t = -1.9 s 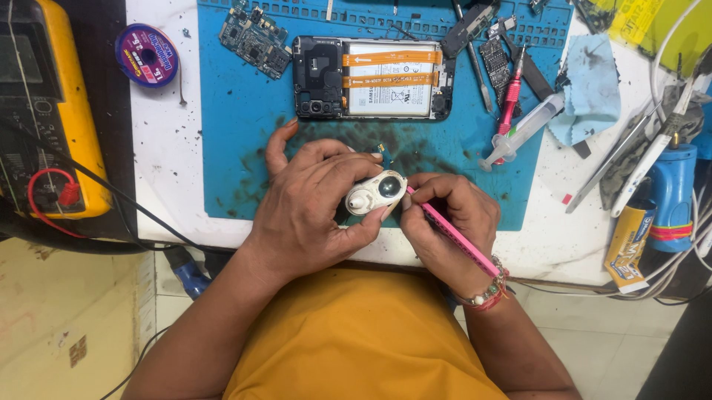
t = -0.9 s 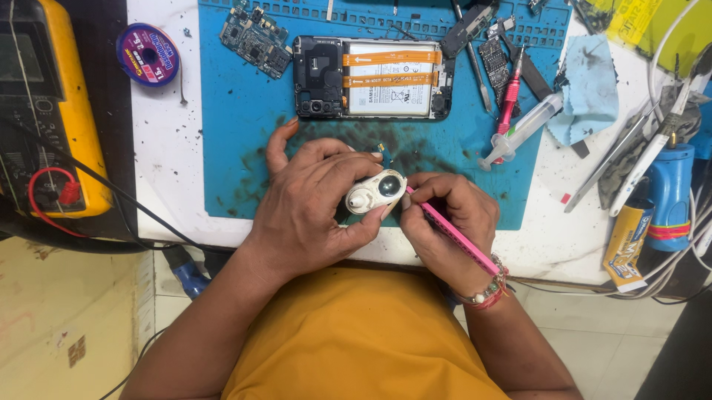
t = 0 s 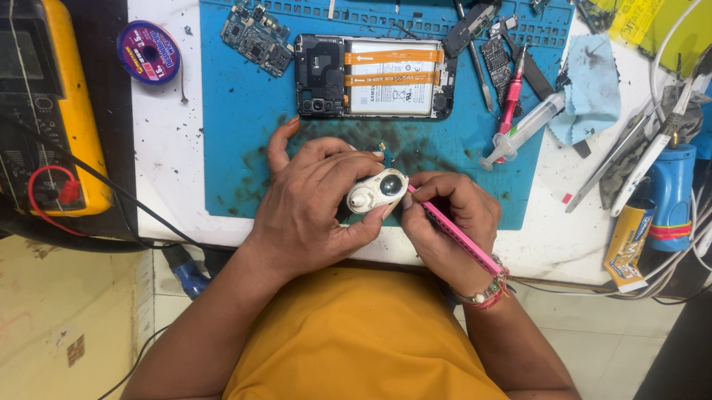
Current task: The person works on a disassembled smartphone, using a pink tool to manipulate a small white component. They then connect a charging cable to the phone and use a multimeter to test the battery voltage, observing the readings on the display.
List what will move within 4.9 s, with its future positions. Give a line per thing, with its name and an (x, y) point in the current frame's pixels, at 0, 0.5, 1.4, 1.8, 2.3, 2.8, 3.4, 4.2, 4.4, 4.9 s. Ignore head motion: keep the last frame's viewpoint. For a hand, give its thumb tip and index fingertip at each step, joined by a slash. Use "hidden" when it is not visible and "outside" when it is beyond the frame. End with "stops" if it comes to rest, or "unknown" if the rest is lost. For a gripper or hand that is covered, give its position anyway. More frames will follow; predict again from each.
white magnifier loupe: (377, 191) (377, 190) (378, 192) (378, 199) (374, 213) (278, 141) (217, 176) stops
pink flat-handled tool: (456, 230) (456, 231) (485, 234) (609, 139) (677, 140) stops
opened smartphone: (375, 77) (375, 77) (375, 77) (375, 77) (375, 77) (375, 77) (367, 29) (365, 158) stops
small blue charging board: (387, 154) (387, 153) (387, 154) (387, 161) (410, 166) (436, 172) (458, 145) (431, 170) (427, 172) (422, 172)
clear plastic syringe: (525, 128) (525, 128) (525, 128) (525, 128) (499, 165) (594, 87) stops
left hand: (386, 211)/(377, 172) (385, 208)/(378, 170) (385, 210)/(377, 173) (384, 214)/(377, 176) (380, 223)/(375, 183) (296, 151)/(250, 93) (379, 102)/outside (379, 223)/(371, 171) (383, 222)/(377, 171) (385, 222)/(380, 165)
right hand: (408, 195)/(422, 194) (409, 195)/(422, 194) (441, 192)/(449, 193) (564, 155)/(590, 157) (404, 219)/(413, 195) (413, 184)/(441, 156) (460, 151)/(453, 127) (442, 167)/(445, 159) (435, 173)/(441, 163) (427, 152)/(444, 151)

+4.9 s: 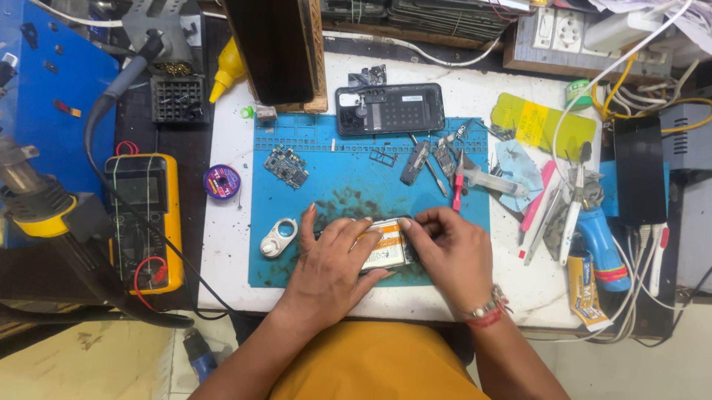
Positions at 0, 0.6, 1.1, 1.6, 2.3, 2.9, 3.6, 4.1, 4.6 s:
opened smartphone: (367, 246) (368, 239) (374, 237) (377, 233) (355, 235) (347, 220) (349, 216) stops
white charging cable: hidden hidden hidden hidden hidden (569, 188) (671, 294) (651, 338) (586, 305)
left hand: (384, 276)/(376, 234) (383, 273)/(373, 235) (382, 274)/(376, 233) (378, 280)/(366, 238) (400, 279)/(411, 248) (376, 254)/(395, 240) (380, 255)/(397, 243) (379, 255)/(397, 245) (373, 256)/(398, 243)
right hand: (406, 223)/(419, 225) (403, 218)/(424, 220) (429, 253)/(416, 227) (415, 249)/(406, 230) (405, 265)/(415, 257) (572, 260)/(587, 257) outside outside (552, 315)/(566, 314)

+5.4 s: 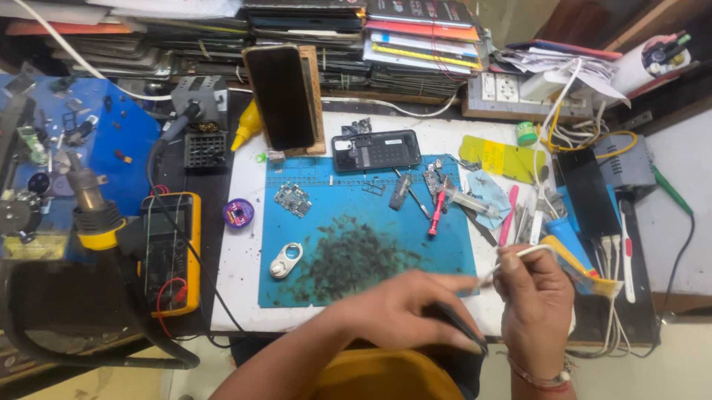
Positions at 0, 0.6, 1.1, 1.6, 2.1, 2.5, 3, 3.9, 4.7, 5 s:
opened smartphone: (456, 324) (423, 303) (438, 333) (411, 304) (418, 313) (422, 313) (422, 315) (371, 297) (385, 293) (421, 312)
white charging cable: (534, 250) (456, 216) (483, 271) (528, 309) (509, 348) (511, 352) (505, 358) (513, 353) (552, 363) (550, 356)
left hand: (455, 348)/(473, 337) (436, 286)/(447, 278) (444, 345)/(460, 334) (413, 317)/(427, 296) (419, 316)/(432, 296) (420, 315)/(435, 295) (420, 314)/(435, 296) (426, 331)/(450, 314) (438, 350)/(435, 344) (440, 335)/(438, 310)
right hand: (527, 260)/(518, 261) (444, 367)/(431, 363) (419, 347)/(413, 315) (488, 305)/(479, 290) (449, 317)/(451, 301) (452, 318)/(453, 303) (448, 318)/(448, 304) outside/(483, 399) (448, 340)/(423, 309) (443, 343)/(422, 311)

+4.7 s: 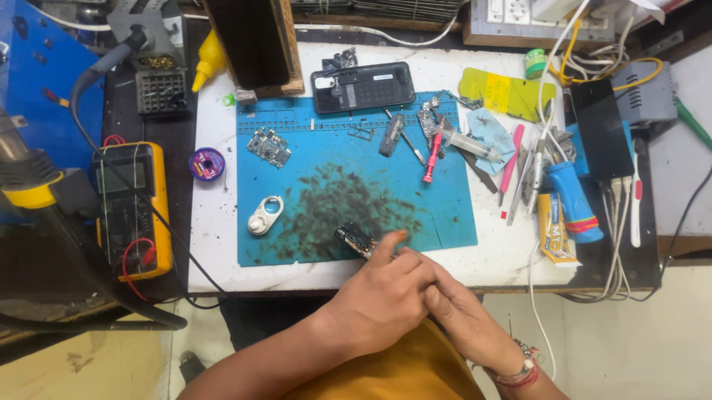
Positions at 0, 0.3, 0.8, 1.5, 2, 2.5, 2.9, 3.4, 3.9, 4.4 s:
opened smartphone: (365, 246) (403, 264) (409, 195) (402, 163) (400, 164) (403, 165) (403, 161) stops
white charging cable: (534, 311) (532, 305) (465, 304) (440, 287) (439, 285) (442, 284) stops
left hand: (419, 301)/(416, 295) (422, 286)/(421, 261) (328, 326)/(328, 315) (349, 273)/(347, 255) (358, 285)/(360, 272) (369, 289)/(370, 278) (352, 276)/(353, 266) stops
right hand: (429, 292)/(405, 261) (425, 294)/(404, 264) (455, 208)/(413, 210) (449, 176)/(404, 174) (446, 175)/(404, 173) (449, 175)/(406, 174) (452, 172)/(407, 171) (449, 170)/(406, 169) (451, 171)/(408, 169) (455, 170)/(411, 170)

